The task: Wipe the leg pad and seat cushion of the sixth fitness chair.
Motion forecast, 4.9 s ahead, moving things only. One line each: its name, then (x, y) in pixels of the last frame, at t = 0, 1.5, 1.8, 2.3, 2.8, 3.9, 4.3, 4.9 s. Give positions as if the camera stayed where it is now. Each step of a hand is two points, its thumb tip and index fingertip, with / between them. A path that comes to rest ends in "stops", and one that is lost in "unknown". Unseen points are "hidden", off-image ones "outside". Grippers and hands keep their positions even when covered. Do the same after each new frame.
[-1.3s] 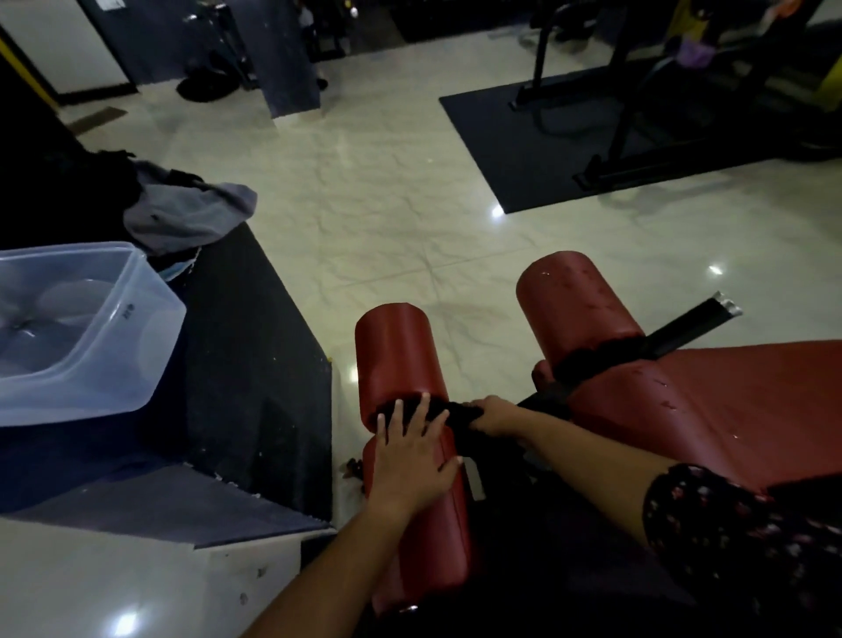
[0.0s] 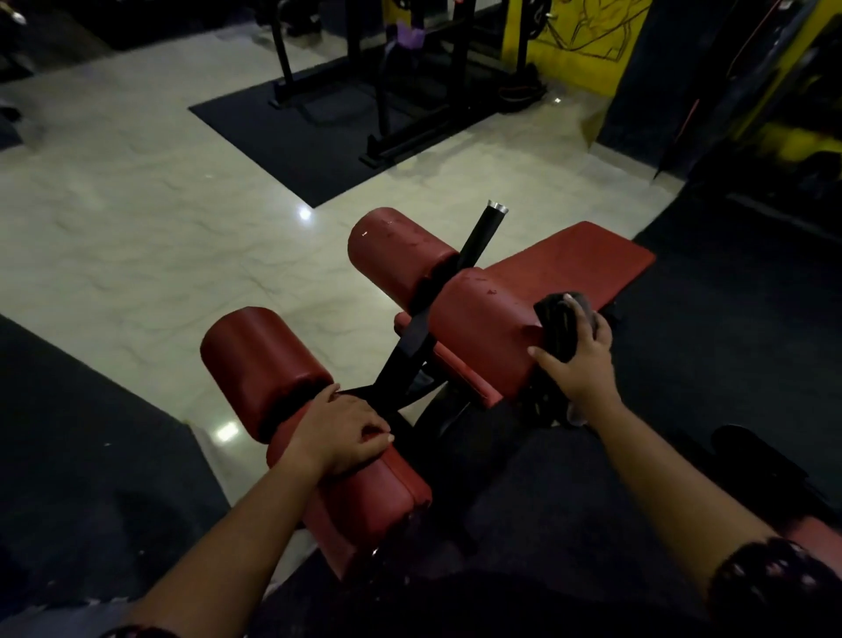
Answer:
dark gray cleaning cloth: (560, 335) (528, 389) (560, 313) (510, 382) (534, 295) (502, 280) (447, 339) (505, 380)
left hand: (392, 431)/(389, 420) (378, 449)/(381, 431) (373, 446)/(380, 432) (374, 442)/(361, 401) (370, 434)/(334, 392) (368, 438)/(354, 401) stops
right hand: (532, 351)/(558, 300) (484, 407)/(465, 396) (561, 309)/(548, 277) (460, 398)/(450, 374) (534, 297)/(514, 269) (503, 274)/(505, 269) (401, 357)/(396, 333) (463, 397)/(457, 377)

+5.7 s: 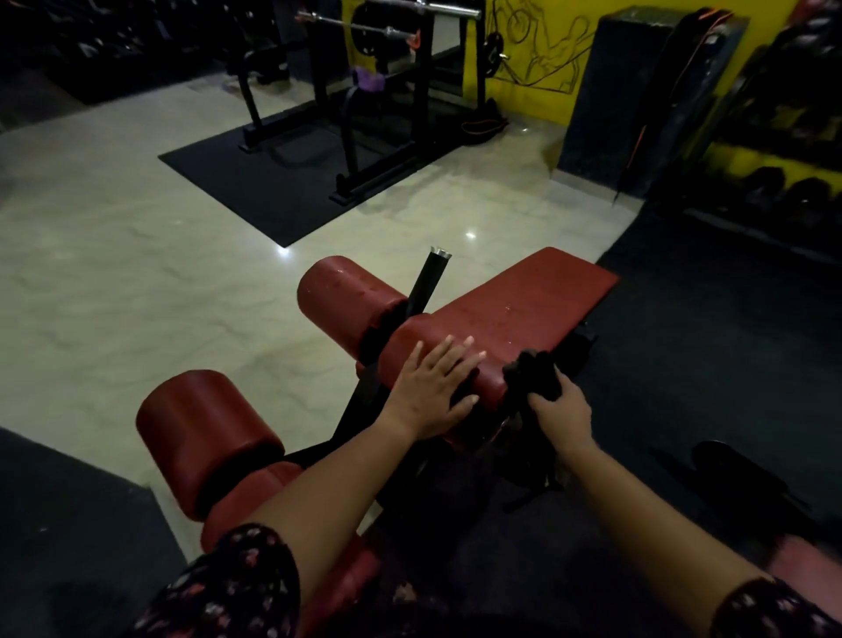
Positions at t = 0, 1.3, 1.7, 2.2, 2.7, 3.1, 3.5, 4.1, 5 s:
dark gray cleaning cloth: (531, 388) (482, 333) (500, 351) (484, 334) (487, 340) (487, 335) (474, 310) (421, 285) (380, 261)
left hand: (475, 396)/(480, 352) (465, 381)/(481, 350) (455, 339)/(407, 315) (447, 336)/(393, 323) (436, 333)/(393, 322) (439, 334)/(393, 322) (440, 333)/(394, 320) (436, 318)/(401, 310) (433, 310)/(387, 321)
right hand: (529, 395)/(538, 364) (466, 329)/(455, 311) (500, 347)/(479, 340) (467, 324)/(442, 312) (492, 342)/(466, 331) (490, 335)/(465, 329) (449, 299)/(432, 286) (423, 294)/(407, 293) (396, 280)/(374, 275)

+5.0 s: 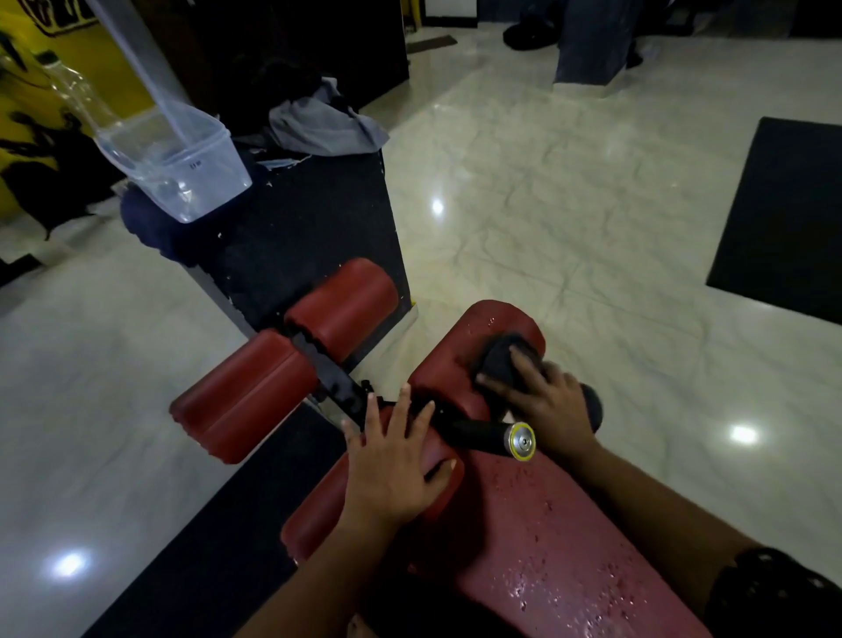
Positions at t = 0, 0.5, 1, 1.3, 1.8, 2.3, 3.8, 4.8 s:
dark gray cleaning cloth: (516, 368) (501, 370) (550, 332) (463, 349) (440, 371) (513, 320) (475, 326) (550, 319)
left hand: (452, 459)/(428, 403) (452, 456)/(420, 395) (430, 483)/(408, 404) (424, 474)/(410, 405) (423, 475)/(411, 405) (424, 475)/(412, 404) (422, 455)/(415, 396) (430, 459)/(426, 400)
right hand: (505, 400)/(482, 367) (498, 379)/(454, 358) (533, 327)/(498, 291) (453, 370)/(413, 356) (429, 388)/(405, 372) (472, 313)/(467, 304) (444, 325)/(437, 319) (537, 305)/(503, 299)

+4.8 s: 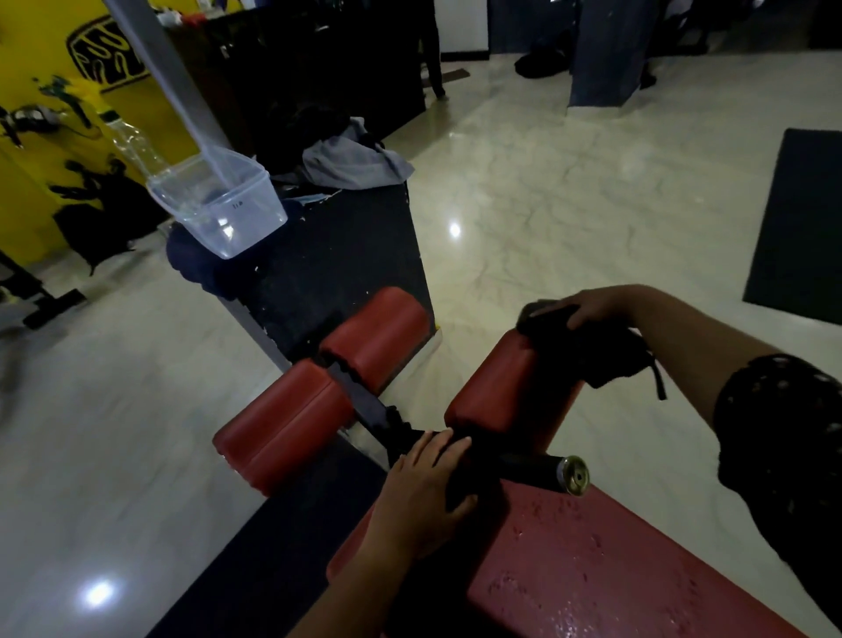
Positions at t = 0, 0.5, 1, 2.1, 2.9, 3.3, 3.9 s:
dark gray cleaning cloth: (589, 345) (586, 415) (545, 520) outside (501, 607) (507, 555) (518, 524)
left hand: (474, 493)/(467, 430) (474, 493)/(468, 431) (473, 488)/(468, 433) (472, 545)/(464, 469) (468, 544)/(457, 465) (470, 546)/(454, 464) (467, 540)/(450, 465)
right hand: (575, 330)/(539, 325) (586, 394)/(570, 380) (559, 479)/(545, 483) outside (498, 628)/(453, 587) (482, 550)/(447, 551) (506, 509)/(502, 471)

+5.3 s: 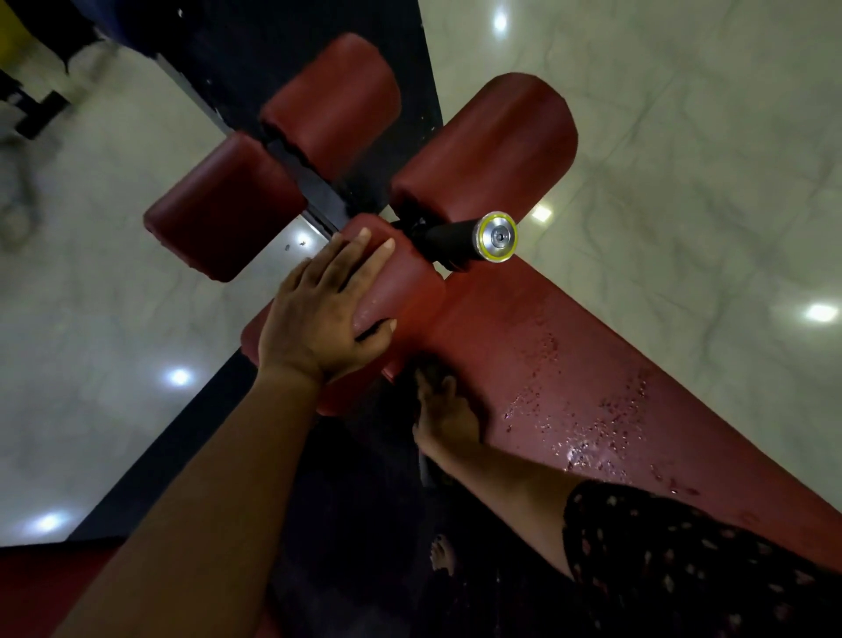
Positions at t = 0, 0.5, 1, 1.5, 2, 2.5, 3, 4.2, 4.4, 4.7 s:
dark gray cleaning cloth: (441, 401) (548, 316) (486, 378) (515, 398) (577, 361) (535, 443) (598, 362) (633, 375) (634, 378) (554, 448)
left hand: (392, 320)/(380, 241) (392, 321)/(382, 246) (393, 321)/(383, 243) (392, 322)/(383, 243) (392, 321)/(381, 244) (391, 321)/(381, 245) (389, 320)/(382, 246) (387, 318)/(377, 246) (388, 318)/(379, 247) (382, 313)/(383, 260)
right hand: (425, 424)/(416, 376) (541, 305)/(525, 283) (480, 372)/(494, 337) (509, 405)/(471, 395) (561, 353)/(571, 322) (526, 453)/(482, 442) (589, 347)/(589, 315) (623, 373)/(601, 346) (616, 354)/(633, 331) (546, 479)/(563, 416)

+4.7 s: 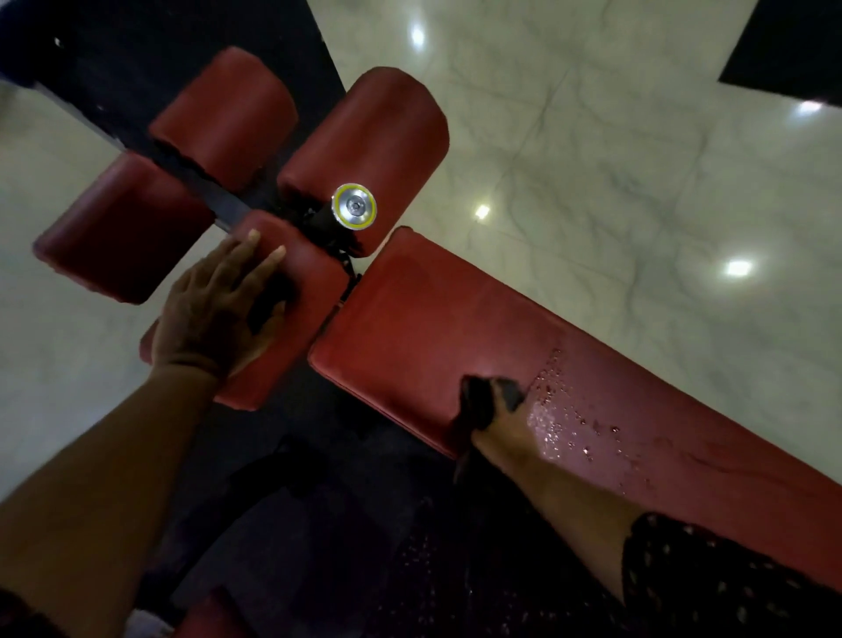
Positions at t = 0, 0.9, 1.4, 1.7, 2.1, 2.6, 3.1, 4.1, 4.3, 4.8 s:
dark gray cleaning cloth: (484, 410) (588, 338) (521, 472) (528, 449) (593, 343) (547, 508) (598, 370) (593, 498) (623, 410) (639, 460)
left hand: (281, 300)/(275, 249) (473, 385)/(495, 366) (532, 338)/(546, 315) (532, 337)/(548, 314) (533, 336)/(548, 311) (534, 335)/(548, 312) (533, 336)/(551, 311) (536, 345)/(551, 317) stops
right hand: (480, 440)/(489, 380) (578, 348)/(573, 311) (500, 496)/(530, 447) (507, 457)/(549, 425) (585, 342)/(611, 318) (524, 520)/(565, 494) (601, 377)/(626, 349) (574, 507)/(612, 478) (622, 413)/(649, 386) (623, 484)/(656, 449)

